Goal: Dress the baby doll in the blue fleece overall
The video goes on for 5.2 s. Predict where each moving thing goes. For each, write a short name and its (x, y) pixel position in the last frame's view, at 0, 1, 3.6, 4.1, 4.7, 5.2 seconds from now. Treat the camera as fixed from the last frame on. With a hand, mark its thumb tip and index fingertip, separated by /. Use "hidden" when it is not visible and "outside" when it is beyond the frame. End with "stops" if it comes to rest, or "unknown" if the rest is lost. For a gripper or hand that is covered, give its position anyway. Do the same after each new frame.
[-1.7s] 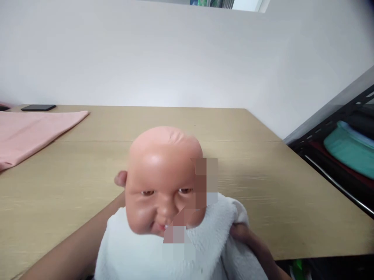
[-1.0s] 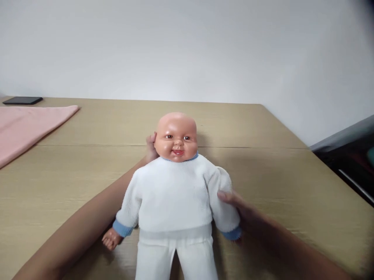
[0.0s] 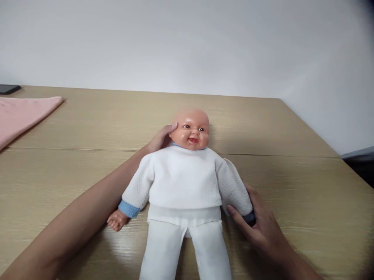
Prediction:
baby doll in white outfit: (185, 199) (187, 200) (186, 191) stops
left hand: (177, 123)/(192, 131) (181, 121)/(188, 122) unknown

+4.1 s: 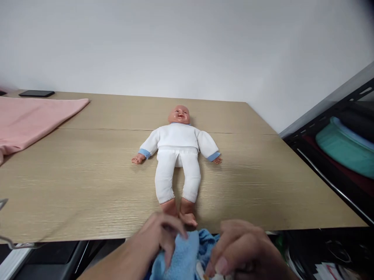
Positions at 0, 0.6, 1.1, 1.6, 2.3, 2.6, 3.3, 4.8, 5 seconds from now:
blue fleece overall: (186, 258) (179, 200) (177, 172) (173, 181) (173, 175) (165, 170) (174, 173) (173, 216) (172, 219)
right hand: outside/(219, 275) (201, 198)/(213, 192) (197, 165)/(198, 159) (186, 168)/(185, 165) (184, 155)/(185, 156) (171, 177)/(165, 164) (182, 176)/(172, 168) (184, 214)/(190, 215) (181, 212)/(185, 210)

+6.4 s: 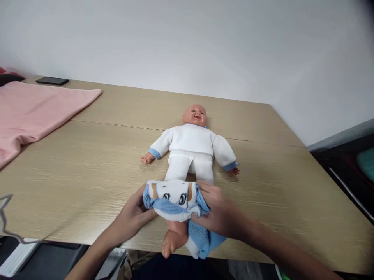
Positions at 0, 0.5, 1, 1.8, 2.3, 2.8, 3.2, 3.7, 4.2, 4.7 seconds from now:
blue fleece overall: (182, 212) (186, 205) (189, 205) (202, 205) (197, 204) (200, 198) (206, 199) (205, 213) (205, 210) (204, 216)
left hand: (164, 205)/(162, 194) (158, 199)/(164, 191) (168, 194)/(167, 161) (188, 219)/(197, 200) (189, 209)/(190, 202) (187, 220)/(188, 207) (198, 212)/(206, 201) (198, 207)/(190, 204) (197, 207)/(199, 200) (195, 217)/(200, 207)
right hand: (191, 211)/(193, 213) (204, 187)/(209, 191) (207, 217)/(211, 209) (218, 183)/(210, 187) (210, 192)/(201, 195) (205, 220)/(199, 204) (210, 207)/(212, 198) (216, 220)/(213, 215) (214, 220)/(209, 201) (216, 222)/(211, 205)

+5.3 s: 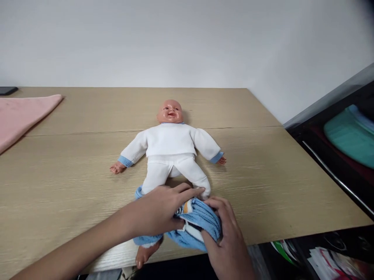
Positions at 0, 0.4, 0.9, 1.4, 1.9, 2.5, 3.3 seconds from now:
blue fleece overall: (194, 222) (199, 224) (202, 225) (192, 217) (192, 218) (192, 206) (181, 202)
left hand: (180, 221)/(207, 191) (189, 220)/(205, 187) (191, 222)/(205, 186) (183, 219)/(206, 188) (180, 224)/(206, 189) (198, 225)/(187, 205) (149, 213)/(149, 201)
right hand: (209, 226)/(204, 205) (209, 227)/(209, 218) (213, 228)/(213, 217) (209, 217)/(207, 208) (205, 228)/(209, 216) (212, 220)/(207, 202) (196, 171)/(197, 173)

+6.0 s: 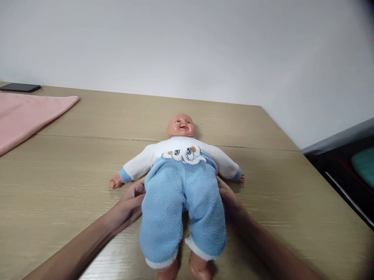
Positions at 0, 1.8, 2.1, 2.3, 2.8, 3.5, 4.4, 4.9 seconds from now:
baby doll in white outfit: (182, 162) (183, 159) (179, 162) (177, 163) (170, 167) (170, 171) stops
blue fleece overall: (183, 191) (182, 187) (178, 190) (175, 193) (166, 200) stops
left hand: (156, 193)/(159, 185) (163, 180)/(156, 180) unknown

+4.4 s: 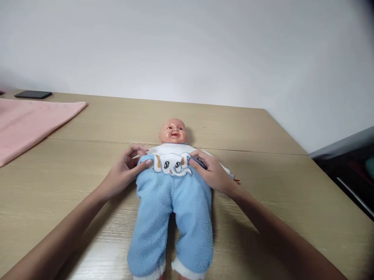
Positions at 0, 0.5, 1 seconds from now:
blue fleece overall: (173, 202) (171, 203) (164, 205)
left hand: (153, 162)/(147, 155) (147, 178)/(151, 179) (135, 166)/(136, 169)
right hand: (189, 159)/(188, 162) (179, 156)/(175, 155) (135, 161)/(128, 163)

